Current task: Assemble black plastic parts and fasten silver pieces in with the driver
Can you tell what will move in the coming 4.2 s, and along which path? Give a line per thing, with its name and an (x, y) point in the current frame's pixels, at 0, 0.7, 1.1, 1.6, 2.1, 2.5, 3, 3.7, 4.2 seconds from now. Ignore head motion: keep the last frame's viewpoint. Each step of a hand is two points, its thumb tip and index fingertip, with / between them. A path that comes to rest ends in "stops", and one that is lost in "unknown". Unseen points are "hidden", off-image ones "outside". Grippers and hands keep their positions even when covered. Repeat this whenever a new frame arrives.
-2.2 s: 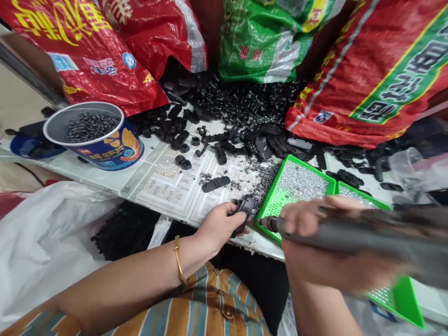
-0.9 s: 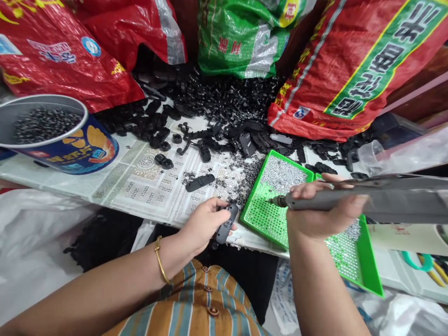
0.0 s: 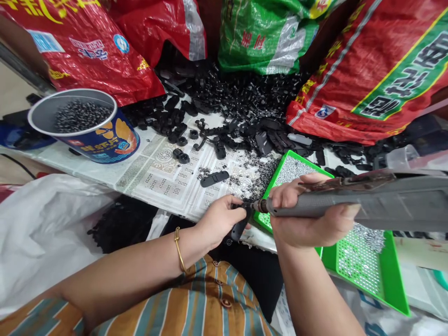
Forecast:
gray electric screwdriver: (371, 202) (364, 214) (343, 181) (395, 194) (391, 197) (381, 193) (396, 210) (370, 199) (365, 220)
black oblong plastic assembly: (241, 220) (241, 218) (261, 205) (269, 195) (245, 197) (248, 199) (246, 202) stops
left hand: (248, 211)/(244, 204) (250, 209)/(246, 202) (266, 198)/(260, 176) (257, 211)/(251, 208) (238, 205)/(231, 208) (238, 206)/(233, 210) (238, 209)/(236, 210) (239, 213)/(236, 213) (240, 212)/(239, 212)
right hand: (355, 203)/(308, 183) (380, 215)/(320, 188) (280, 189)/(286, 187) (331, 188)/(334, 181) (374, 190)/(347, 180) (361, 185)/(339, 179) outside/(369, 185) (368, 205)/(313, 186) (350, 224)/(302, 215)

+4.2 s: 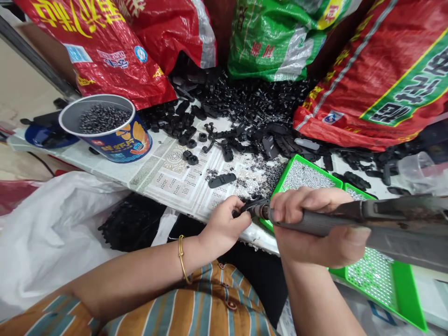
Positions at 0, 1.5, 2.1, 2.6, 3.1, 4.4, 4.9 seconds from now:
gray electric screwdriver: (374, 226) (359, 203) (359, 203) (359, 203) (359, 203) (359, 203) outside
black oblong plastic assembly: (253, 205) (274, 216) (176, 192) (183, 186) (196, 195) (239, 212) (262, 226)
black round socket piece: (193, 160) (193, 160) (197, 161) (193, 184) (206, 195) (243, 212) (263, 224)
left hand: (248, 214)/(246, 214) (258, 234)/(252, 225) (173, 178)/(181, 182) (182, 179)/(186, 173) (198, 189)/(201, 182) (248, 208)/(245, 207) (270, 221)/(269, 220)
right hand: (359, 221)/(312, 214) (297, 209)/(296, 192) (196, 159)/(193, 160) (196, 190)/(192, 176) (210, 200)/(205, 186) (430, 201)/outside outside

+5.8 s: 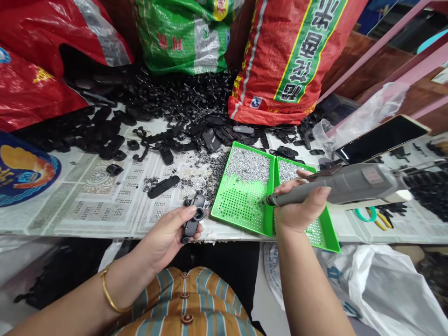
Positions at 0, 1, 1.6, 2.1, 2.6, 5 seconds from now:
gray electric screwdriver: (337, 186) outside (391, 201) (390, 199) (381, 215) hidden
black oblong plastic assembly: (193, 217) (258, 222) (234, 213) (233, 213) (231, 213) hidden
black round socket piece: (199, 214) (265, 220) (241, 213) (241, 212) (241, 211) hidden
left hand: (197, 210)/(203, 213) (256, 235)/(268, 218) (240, 206)/(243, 211) (239, 204)/(242, 209) (239, 201)/(238, 209) (155, 147)/(164, 148)
right hand: (330, 190)/(301, 175) outside/(406, 179) (378, 203)/(351, 186) (386, 203)/(352, 184) unknown

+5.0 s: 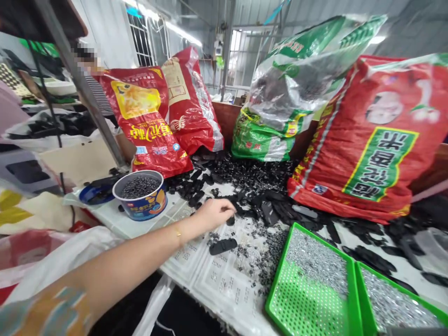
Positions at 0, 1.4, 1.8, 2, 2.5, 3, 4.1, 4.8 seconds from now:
black plastic frame with small wheels: hidden hidden hidden (243, 185) (241, 219) (233, 271) (201, 277) (205, 280)
left hand: (232, 212)/(235, 213) (259, 178)/(258, 176) (250, 182)/(248, 179) (245, 186)/(244, 184) (241, 225)/(243, 221) (222, 254)/(224, 254) (207, 262)/(209, 257) (208, 270)/(211, 264)

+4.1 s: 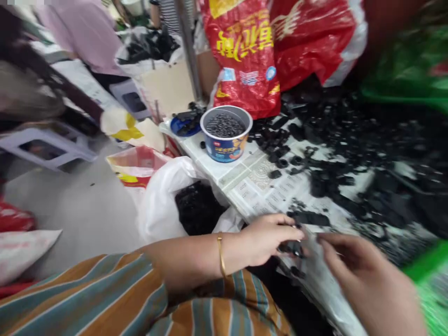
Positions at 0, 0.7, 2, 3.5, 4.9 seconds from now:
black plastic frame with small wheels: (293, 246) (300, 252) (296, 257) (295, 250) (297, 234)
left hand: (307, 238)/(304, 231) (305, 245)/(307, 239) (306, 246)/(309, 252) (304, 234)/(304, 237) (308, 234)/(302, 233)
right hand: (316, 251)/(318, 246) (320, 243)/(317, 247) (315, 244)/(319, 253) (308, 252)/(308, 247) (365, 249)/(359, 245)

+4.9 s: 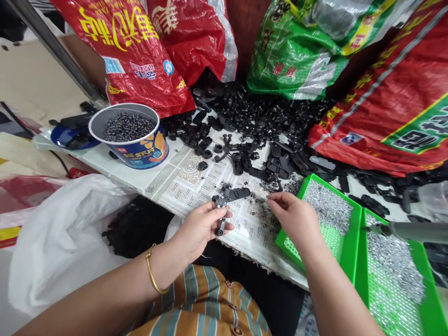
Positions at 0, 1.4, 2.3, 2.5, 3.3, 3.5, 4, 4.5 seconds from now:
black plastic frame with small wheels: (222, 213) (227, 212) (230, 213) (230, 214) (254, 220) (258, 227) (264, 230) (253, 238)
small black plastic clip piece: hidden hidden hidden hidden hidden (210, 138) (249, 198) (240, 203)
left hand: (228, 209)/(226, 210) (233, 216)/(235, 209) (234, 223)/(236, 218) (234, 222)/(236, 218) (211, 144)/(211, 142) (208, 148)/(209, 143) (237, 199)/(249, 199) (243, 217)/(248, 192)
right hand: (268, 202)/(266, 201) (235, 218)/(238, 227) (236, 223)/(238, 226) (237, 223)/(239, 226) (250, 213)/(245, 212) (258, 213)/(253, 216) (267, 213)/(262, 210) (252, 223)/(247, 224)

